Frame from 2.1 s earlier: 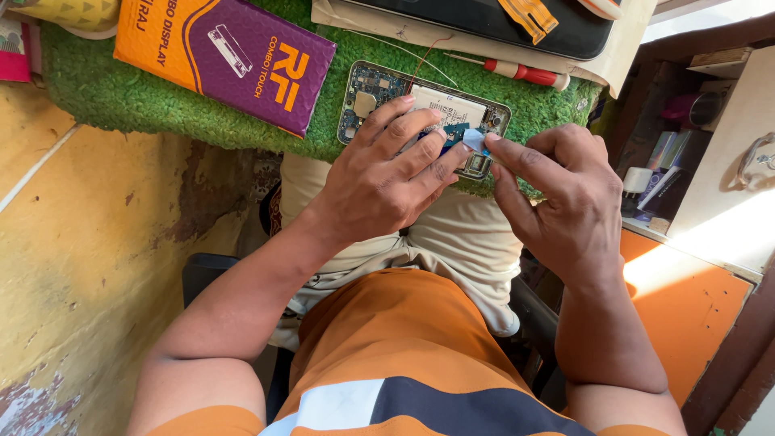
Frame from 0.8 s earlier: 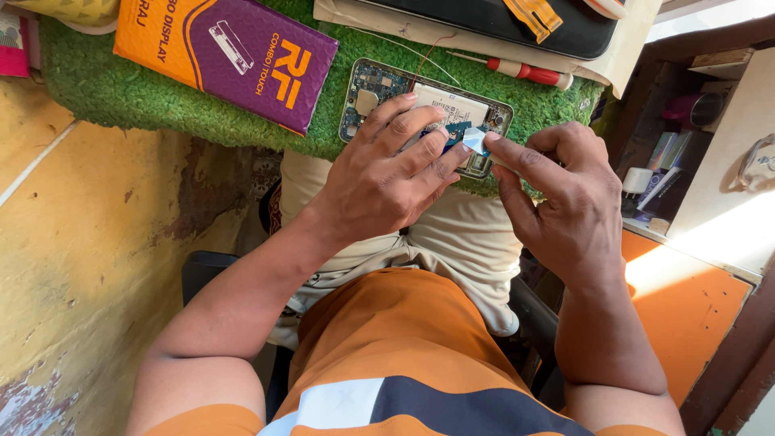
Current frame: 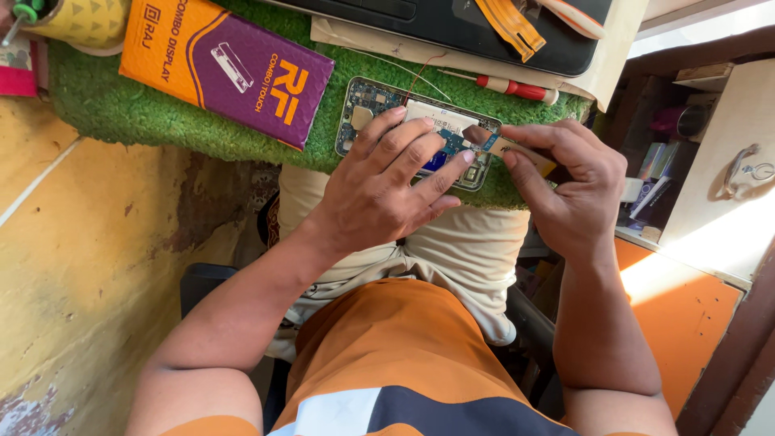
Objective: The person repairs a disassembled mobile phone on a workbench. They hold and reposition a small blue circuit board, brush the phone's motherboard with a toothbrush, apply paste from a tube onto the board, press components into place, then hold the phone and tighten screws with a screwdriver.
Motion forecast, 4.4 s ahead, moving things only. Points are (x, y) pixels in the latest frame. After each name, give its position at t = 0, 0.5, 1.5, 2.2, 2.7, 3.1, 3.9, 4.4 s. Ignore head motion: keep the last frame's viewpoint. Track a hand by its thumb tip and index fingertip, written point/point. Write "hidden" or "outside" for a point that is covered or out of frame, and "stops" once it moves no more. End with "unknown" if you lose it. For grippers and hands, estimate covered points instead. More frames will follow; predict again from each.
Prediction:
left hand: (458, 198)/(469, 155) (451, 193)/(456, 157) stops
right hand: (509, 156)/(513, 134) (492, 159)/(498, 121) (489, 163)/(491, 128) (490, 163)/(491, 129) (492, 162)/(494, 128) stops

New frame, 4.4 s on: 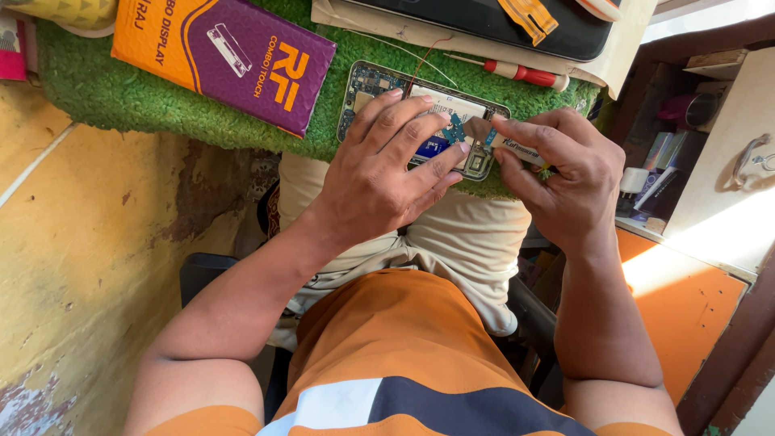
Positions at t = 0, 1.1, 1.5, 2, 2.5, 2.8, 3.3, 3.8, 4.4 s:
small blue circuit board: (453, 130) (453, 129) (452, 127) (446, 123) (453, 130) (455, 141) (445, 119) (448, 133) (519, 132)
metal pry tool with white, blue and yellow handle: (510, 145) (508, 142) (518, 140) (502, 146) (515, 136) (559, 105) (496, 76) (485, 79) (485, 79)
left hand: (456, 176)/(460, 148) (454, 175)/(462, 148) (454, 176)/(462, 147) (453, 175)/(457, 146) (452, 175)/(453, 152) (449, 180)/(446, 163) (427, 135)/(418, 121) (422, 148)/(411, 138) (468, 184)/(454, 159)
right hand: (501, 151)/(503, 118) (495, 148)/(498, 117) (504, 144)/(512, 116) (493, 150)/(494, 116) (505, 133)/(516, 100) (538, 109)/(566, 79) (509, 104)/(508, 91) (453, 167)/(501, 109) (489, 161)/(535, 111)

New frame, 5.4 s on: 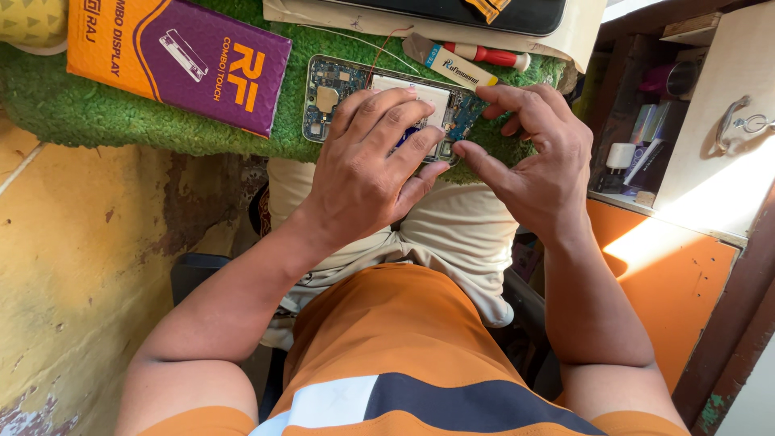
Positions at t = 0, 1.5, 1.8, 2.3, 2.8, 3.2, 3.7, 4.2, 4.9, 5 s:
left hand: (440, 165)/(435, 130) (440, 169)/(436, 121) (440, 169)/(439, 119) (440, 169)/(453, 114) (440, 169)/(437, 113) (440, 170)/(436, 114) (441, 169)/(443, 115) (439, 165)/(462, 116) (440, 166)/(432, 112) (439, 167)/(433, 113)
right hand: (458, 147)/(484, 90) (457, 146)/(472, 87) (461, 146)/(481, 83) (462, 148)/(480, 91) (462, 146)/(480, 103) (461, 148)/(481, 101) (456, 148)/(479, 102) stops

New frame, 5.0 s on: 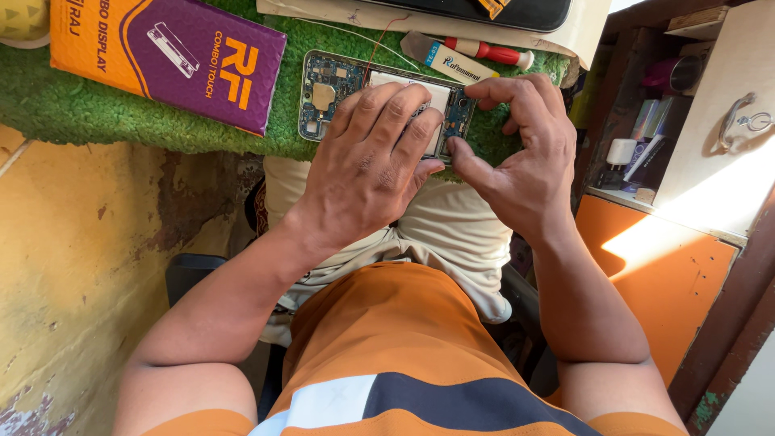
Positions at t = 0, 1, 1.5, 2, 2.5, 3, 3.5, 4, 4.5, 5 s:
left hand: (438, 164)/(432, 109) (441, 167)/(441, 111) (440, 167)/(439, 110) (439, 169)/(442, 115) (438, 169)/(441, 126) (441, 169)/(453, 128) (439, 163)/(457, 123) (416, 154)/(456, 127) (438, 169)/(448, 119) (454, 139)/(455, 118)
right hand: (455, 145)/(476, 101) (461, 147)/(483, 102) (456, 145)/(477, 99) (458, 148)/(478, 92) (458, 147)/(477, 100) (465, 147)/(486, 99) stops

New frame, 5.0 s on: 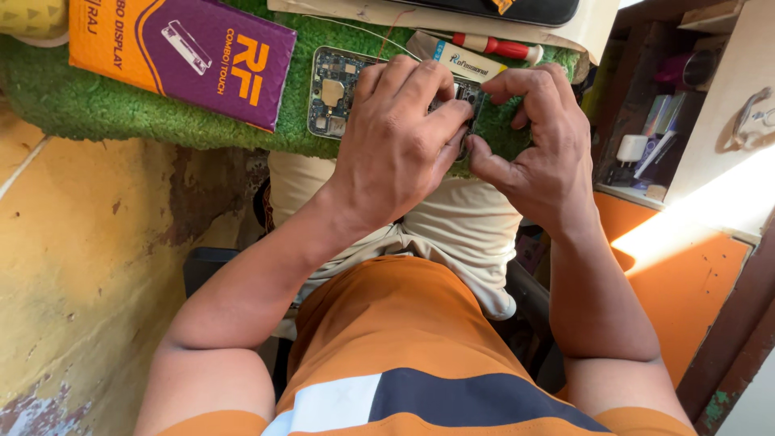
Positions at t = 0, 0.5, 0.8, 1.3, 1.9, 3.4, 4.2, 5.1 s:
small blue circuit board: (470, 98) (471, 99) (471, 98) (472, 104) (470, 107) (471, 108) stops
left hand: (462, 135)/(463, 114) (457, 133)/(457, 115) (458, 139)/(460, 115) (458, 131)/(454, 117) (455, 134)/(448, 128) (431, 131)/(452, 107) (429, 134)/(449, 109) (453, 168)/(459, 116)
right hand: (475, 141)/(498, 96) (473, 141)/(496, 95) (474, 140)/(497, 94) (474, 141)/(495, 94) (473, 141)/(496, 96) (471, 144)/(490, 94) (463, 145)/(475, 95) (495, 140)/(509, 103)

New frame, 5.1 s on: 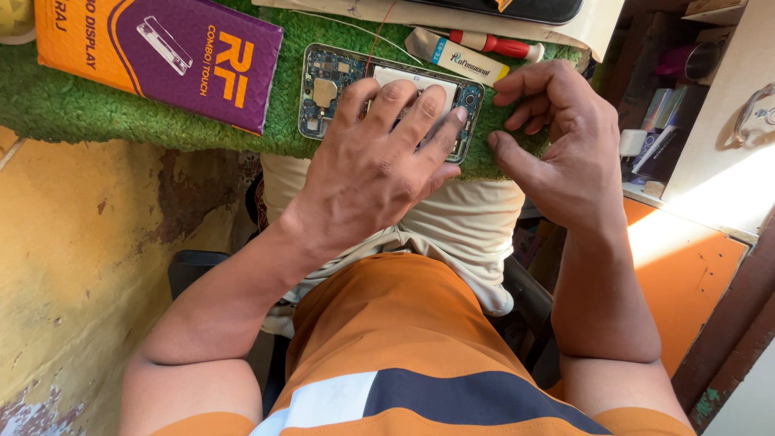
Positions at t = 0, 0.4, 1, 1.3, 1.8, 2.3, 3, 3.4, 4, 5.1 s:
opened smartphone with exposed battery: (391, 103) (391, 103) (393, 103) (393, 103) (404, 91) (408, 91) (431, 66) (451, 61) (444, 73) (424, 72)
small blue circuit board: (470, 110) (469, 108) (471, 121) (472, 129) (481, 125) (489, 129) (490, 131) (467, 132) (448, 142) (446, 138)
left hand: (450, 166)/(457, 113) (448, 166)/(460, 112) (441, 171)/(445, 127) (419, 168)/(445, 147) (422, 164)/(446, 148) (440, 176)/(448, 143) (446, 172)/(392, 110) (432, 157)/(416, 98) (429, 154)/(415, 96) (423, 148)/(395, 74)
right hand: (493, 137)/(508, 99) (491, 139)/(490, 91) (490, 114)/(498, 95) (484, 115)/(500, 88) (483, 121)/(485, 87) (492, 125)/(495, 83) (502, 122)/(509, 86) (475, 131)/(490, 96) (459, 140)/(470, 109) (460, 144)/(457, 88)

